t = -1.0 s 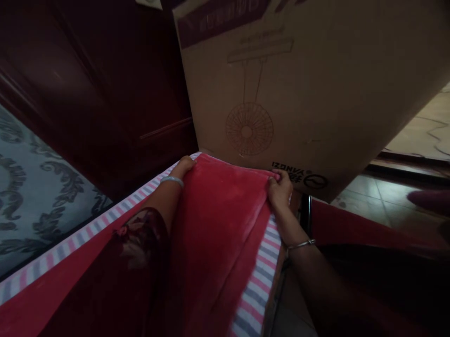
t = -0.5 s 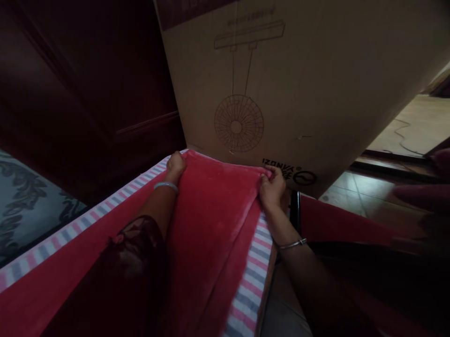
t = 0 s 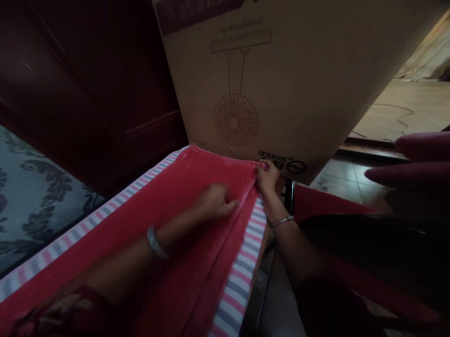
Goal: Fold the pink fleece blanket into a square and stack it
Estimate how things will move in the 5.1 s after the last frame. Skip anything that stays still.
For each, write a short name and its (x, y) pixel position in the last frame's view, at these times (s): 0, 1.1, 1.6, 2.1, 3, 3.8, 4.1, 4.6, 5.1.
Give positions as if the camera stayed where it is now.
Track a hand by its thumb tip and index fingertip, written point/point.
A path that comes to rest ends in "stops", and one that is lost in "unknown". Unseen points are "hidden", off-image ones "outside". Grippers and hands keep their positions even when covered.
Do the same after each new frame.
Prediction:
pink fleece blanket: (151, 271) (84, 300) (122, 312) (180, 259) (133, 283) outside outside outside hidden
left hand: (231, 197)/(225, 194) (214, 216)/(212, 195) (165, 188)/(164, 182) (184, 158)/(184, 162) (230, 201)/(224, 201) (192, 303)/(191, 300) (188, 307)/(193, 300) (187, 329)/(195, 309) outside
right hand: (258, 168)/(258, 162) (261, 168)/(259, 165) (259, 170)/(259, 167) (260, 167)/(259, 164) (261, 166)/(259, 162) (265, 170)/(265, 163) (239, 217)/(227, 208) (235, 244)/(219, 240) (206, 301)/(187, 285)

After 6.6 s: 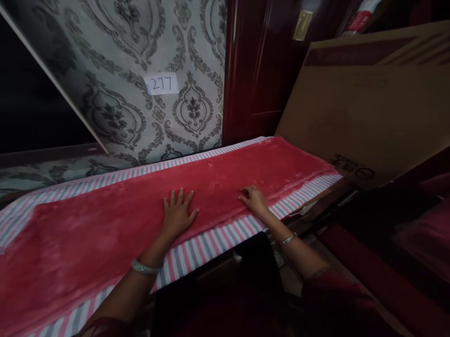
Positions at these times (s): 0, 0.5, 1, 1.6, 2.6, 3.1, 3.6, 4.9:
pink fleece blanket: (190, 198) (189, 194) (209, 194) (203, 197) (202, 197) (204, 201) (189, 202) (201, 184)
left hand: (196, 208)/(191, 193) (197, 209)/(191, 193) (184, 217)/(177, 201) (85, 229)/(80, 220) (131, 201)/(127, 192) (138, 203)/(133, 193) (135, 203)/(130, 193) (166, 185)/(167, 175)
right hand: (239, 195)/(237, 192) (229, 183)/(226, 173) (214, 198)/(211, 187) (213, 199)/(212, 188) (212, 196)/(210, 185) (201, 186)/(200, 175) (187, 182)/(187, 173) (251, 156)/(252, 150)

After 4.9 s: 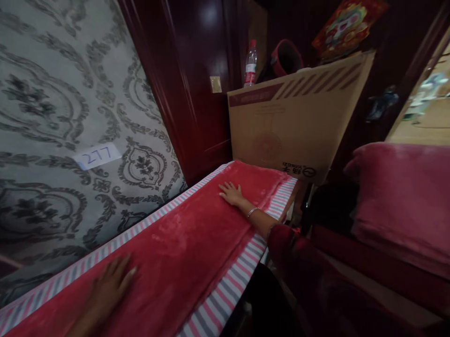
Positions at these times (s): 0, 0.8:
pink fleece blanket: (176, 248) (195, 233)
left hand: (129, 271)/(131, 255) (163, 248)/(160, 236)
right hand: (220, 193)/(220, 186) (275, 176)/(279, 173)

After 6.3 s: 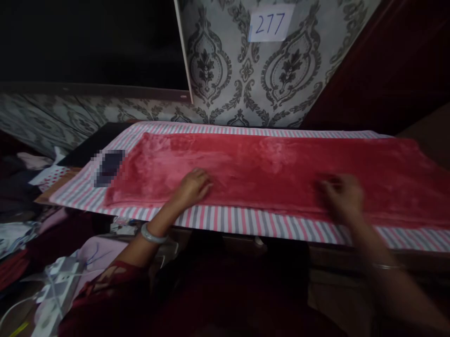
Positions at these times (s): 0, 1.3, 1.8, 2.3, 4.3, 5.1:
left hand: (210, 184)/(209, 185) (221, 201)/(223, 201) (200, 195)/(205, 193) (165, 199)/(171, 190) unknown
right hand: (307, 184)/(306, 179) (258, 199)/(254, 199) (259, 201)/(252, 199) (259, 204)/(253, 200) (260, 210)/(249, 204) (257, 207)/(248, 201)

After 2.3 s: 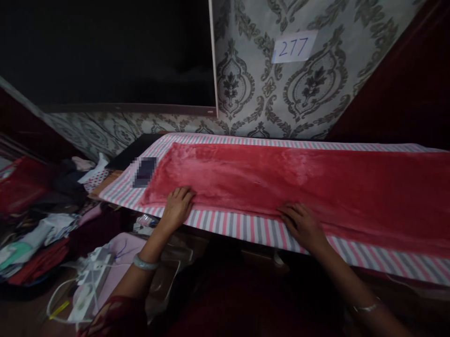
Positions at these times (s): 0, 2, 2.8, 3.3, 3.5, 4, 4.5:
pink fleece blanket: (292, 185) (296, 186) (293, 185) (279, 184) (276, 183) (273, 183) (280, 184)
right hand: (283, 215)/(277, 210) (284, 221)/(272, 214) (282, 217)/(272, 211) (283, 218)/(273, 212) (282, 216)/(273, 209) (293, 219)/(285, 213) (299, 229)/(304, 205)

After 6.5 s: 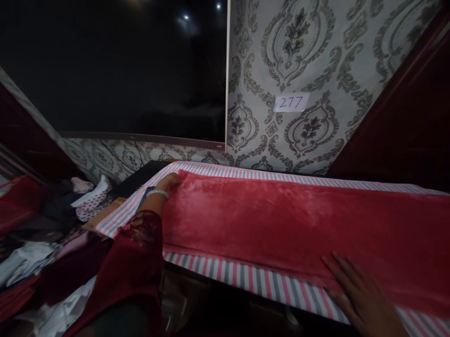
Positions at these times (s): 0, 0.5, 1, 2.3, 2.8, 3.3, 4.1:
pink fleece blanket: (288, 225) (295, 227) (319, 225) (351, 232) (344, 229) (342, 231) (316, 228)
right hand: (330, 288)/(322, 258) (324, 282)/(319, 255) (343, 265)/(336, 238) (312, 222)/(311, 200) (300, 206)/(304, 190) (289, 181)/(293, 173) (269, 188)/(267, 180)

